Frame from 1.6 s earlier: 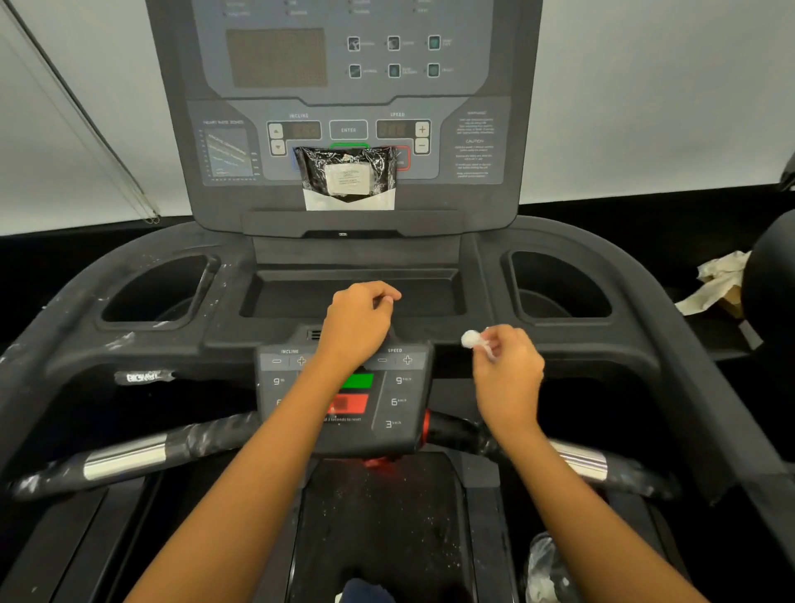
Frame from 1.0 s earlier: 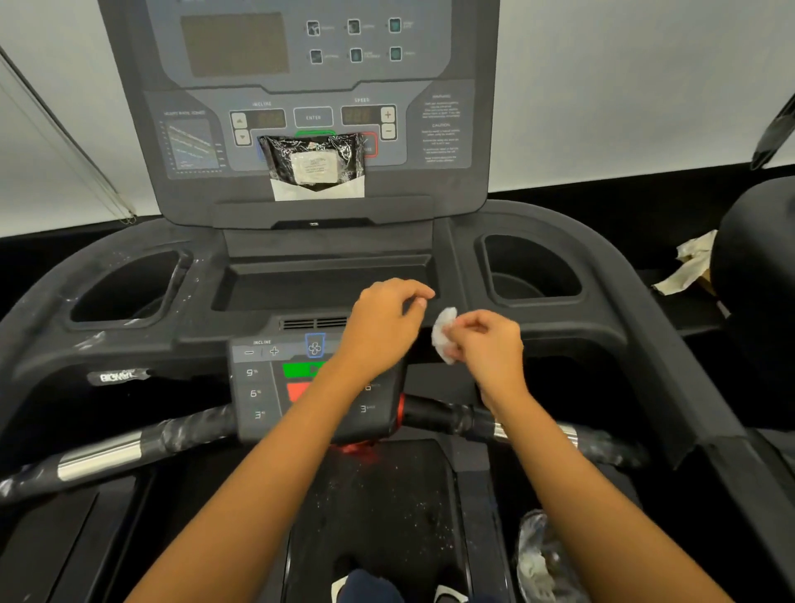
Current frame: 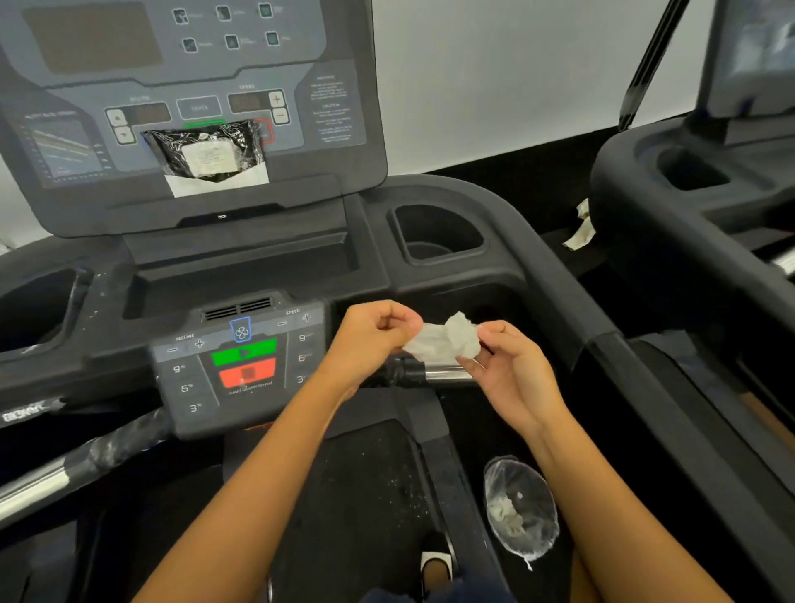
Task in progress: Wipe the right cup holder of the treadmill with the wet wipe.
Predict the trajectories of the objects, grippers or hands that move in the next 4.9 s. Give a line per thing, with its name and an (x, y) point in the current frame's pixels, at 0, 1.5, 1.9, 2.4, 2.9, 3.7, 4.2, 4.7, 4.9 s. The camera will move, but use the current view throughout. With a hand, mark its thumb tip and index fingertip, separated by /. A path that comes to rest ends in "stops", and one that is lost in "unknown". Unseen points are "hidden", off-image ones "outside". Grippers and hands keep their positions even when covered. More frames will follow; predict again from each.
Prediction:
white wet wipe: (445, 339) hidden hidden (502, 372) (512, 358) (448, 374) (409, 385) (393, 392) (405, 408)
left hand: (418, 323)/(420, 321) (467, 336)/(454, 360) (465, 337)/(453, 365) (467, 339)/(455, 362) (447, 305)/(465, 333) (439, 321)/(456, 339) (416, 316)/(436, 330) (389, 321)/(408, 333) (382, 318)/(401, 327)
right hand: (477, 332)/(478, 335) (466, 327)/(493, 376) (489, 350)/(491, 367) (494, 379)/(499, 352) (535, 348)/(505, 346) (511, 380)/(481, 377) (445, 383)/(429, 377) (408, 377)/(408, 380) (437, 382)/(422, 381)

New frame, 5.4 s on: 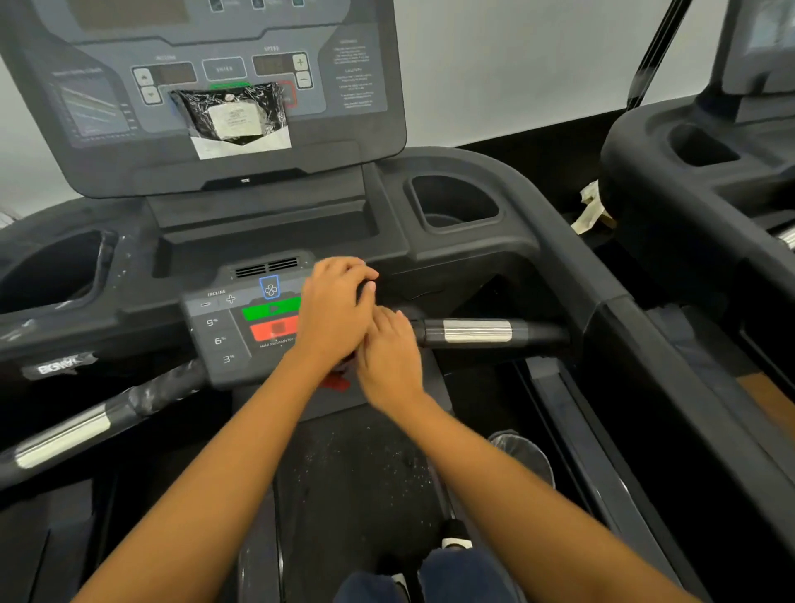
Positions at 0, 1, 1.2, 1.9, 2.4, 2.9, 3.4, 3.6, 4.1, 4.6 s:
white wet wipe: (403, 360) (359, 349) (431, 319) (420, 342) (412, 359) (411, 359) (422, 322) (389, 322) (389, 319) (360, 222)
left hand: (367, 283)/(374, 277) (332, 285)/(320, 251) (331, 284)/(320, 250) (331, 284)/(319, 250) (331, 284)/(319, 250) (332, 285)/(320, 252) (332, 285)/(319, 252) (332, 285)/(319, 252) (320, 265)/(323, 256) (247, 224)/(261, 224)
right hand: (356, 335)/(357, 314) (360, 328)/(361, 321) (443, 310)/(446, 309) (378, 301)/(393, 326) (444, 347)/(436, 344) (436, 342)/(435, 344) (429, 331)/(432, 308) (382, 352)/(387, 310) (395, 345)/(383, 317) (372, 221)/(367, 219)

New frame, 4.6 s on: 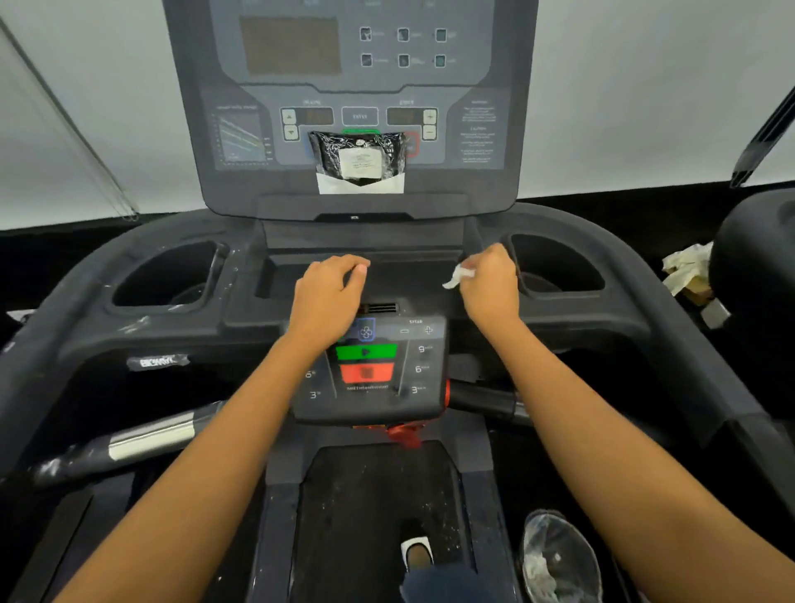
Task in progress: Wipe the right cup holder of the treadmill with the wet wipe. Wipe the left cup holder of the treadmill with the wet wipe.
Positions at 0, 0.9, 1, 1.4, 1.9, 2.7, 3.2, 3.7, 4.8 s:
white wet wipe: (458, 275) (345, 288) (327, 282) (264, 268) (245, 258) (207, 245) (209, 240) (210, 249) (239, 247)
left hand: (358, 264)/(368, 264) (339, 278)/(332, 270) (323, 277)/(327, 274) (249, 247)/(248, 255) (199, 257)/(219, 250) (192, 231)/(197, 242) (174, 214)/(197, 231) (197, 226)/(211, 213) (250, 258)/(241, 238)
right hand: (472, 276)/(466, 273) (350, 283)/(335, 284) (338, 280)/(320, 269) (295, 249)/(287, 250) (218, 276)/(259, 245) (193, 250)/(216, 233) (221, 223)/(213, 222) (210, 213)/(218, 223) (263, 245)/(253, 251)

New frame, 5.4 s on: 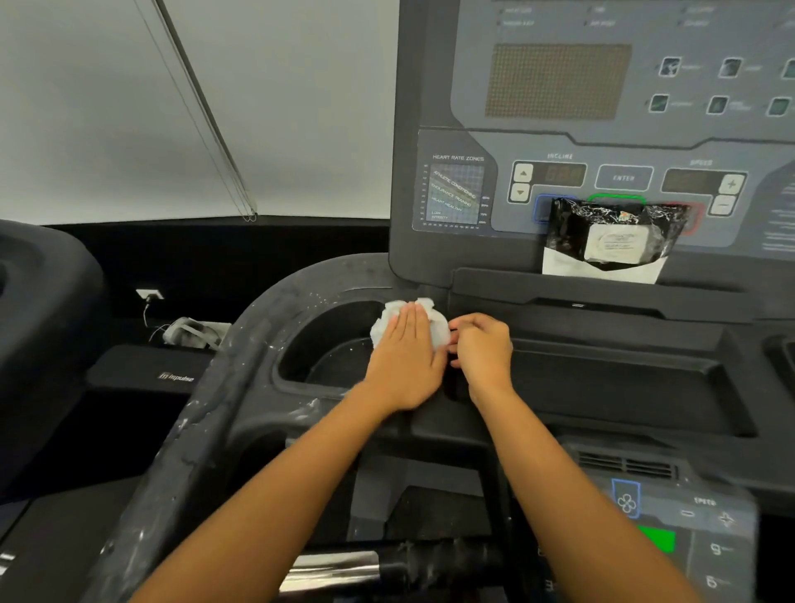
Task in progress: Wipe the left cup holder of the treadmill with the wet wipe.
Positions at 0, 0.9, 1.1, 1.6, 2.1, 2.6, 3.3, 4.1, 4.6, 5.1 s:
white wet wipe: (410, 320) (398, 400) (400, 387) (403, 334) (337, 259) (347, 267) (351, 278) (338, 306) (373, 343) (359, 355)
left hand: (443, 341)/(417, 304) (444, 423)/(414, 369) (451, 410)/(417, 357) (452, 356)/(418, 317) (335, 265)/(328, 260) (354, 276)/(343, 248) (359, 300)/(354, 267) (340, 329)/(346, 301) (363, 379)/(382, 375) (352, 388)/(341, 395)
right hand: (463, 332)/(445, 322) (476, 343)/(459, 324) (468, 345)/(448, 328) (459, 339)/(441, 330) (473, 327)/(457, 318) (474, 323)/(456, 318) (469, 327)/(451, 325) (462, 339)/(447, 333) stops

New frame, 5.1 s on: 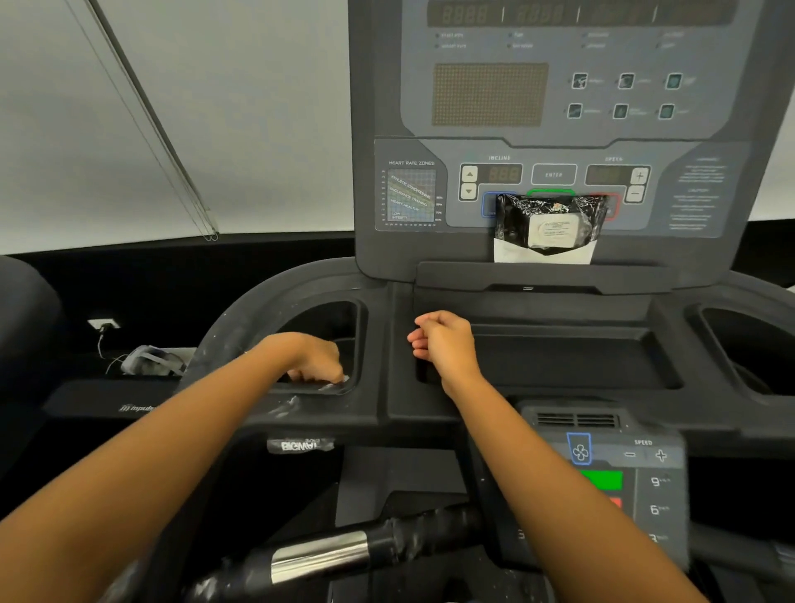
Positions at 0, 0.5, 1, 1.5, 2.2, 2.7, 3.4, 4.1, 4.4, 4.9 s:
white wet wipe: (333, 354) (319, 367) (301, 383) (326, 374) (268, 363) (309, 324) (268, 317) (200, 367) (245, 295) (234, 312)
left hand: (329, 385)/(319, 394) (347, 374)/(342, 401) (297, 433)/(301, 412) (339, 408)/(334, 390) (305, 381)/(258, 345) (310, 328)/(295, 303) (236, 286)/(236, 279) (181, 348)/(195, 358) (178, 332)/(206, 345) (184, 327)/(201, 346)
right hand: (428, 325)/(414, 324) (427, 325)/(413, 323) (428, 325)/(415, 322) (428, 328)/(416, 324) (426, 328)/(414, 323) (429, 328)/(418, 322) (280, 305)/(271, 294) (158, 435)/(162, 380) (204, 341)/(234, 301) (203, 343)/(241, 303)

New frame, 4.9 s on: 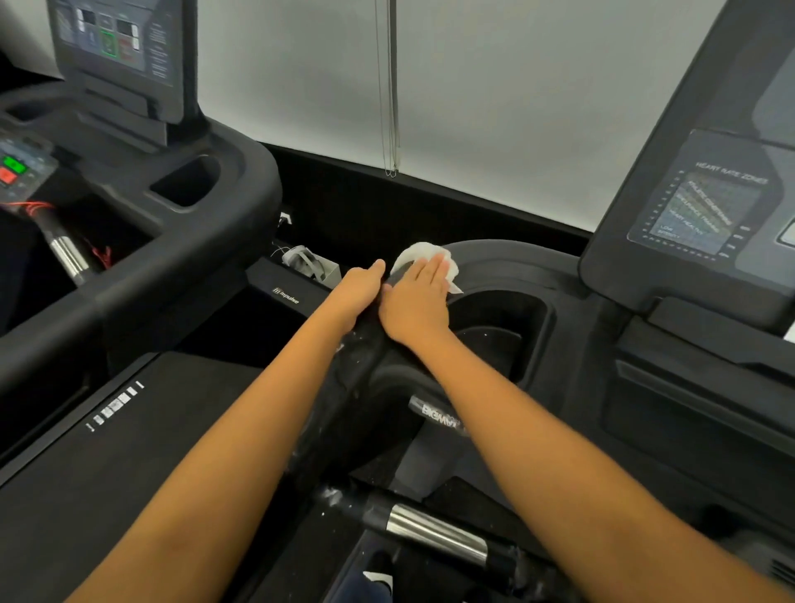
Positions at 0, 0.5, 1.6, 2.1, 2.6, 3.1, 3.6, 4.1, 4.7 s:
white wet wipe: (426, 264) (399, 264) (399, 308) (404, 350) (480, 306) (459, 328) (442, 345) stops
left hand: (381, 261)/(383, 281) (358, 273)/(356, 295) (337, 286)/(344, 306) (340, 281)/(349, 295) (382, 279)/(387, 301) (424, 283)/(397, 258) (435, 276)/(401, 258) (429, 277)/(399, 257) (426, 288)/(400, 258)
right hand: (391, 282)/(434, 257) (371, 295)/(407, 266) (355, 302)/(395, 269) (374, 294)/(407, 258) (531, 252)/(511, 257) (490, 349)/(484, 342) (446, 352)/(440, 360) (441, 350)/(440, 351) (484, 350)/(476, 342)

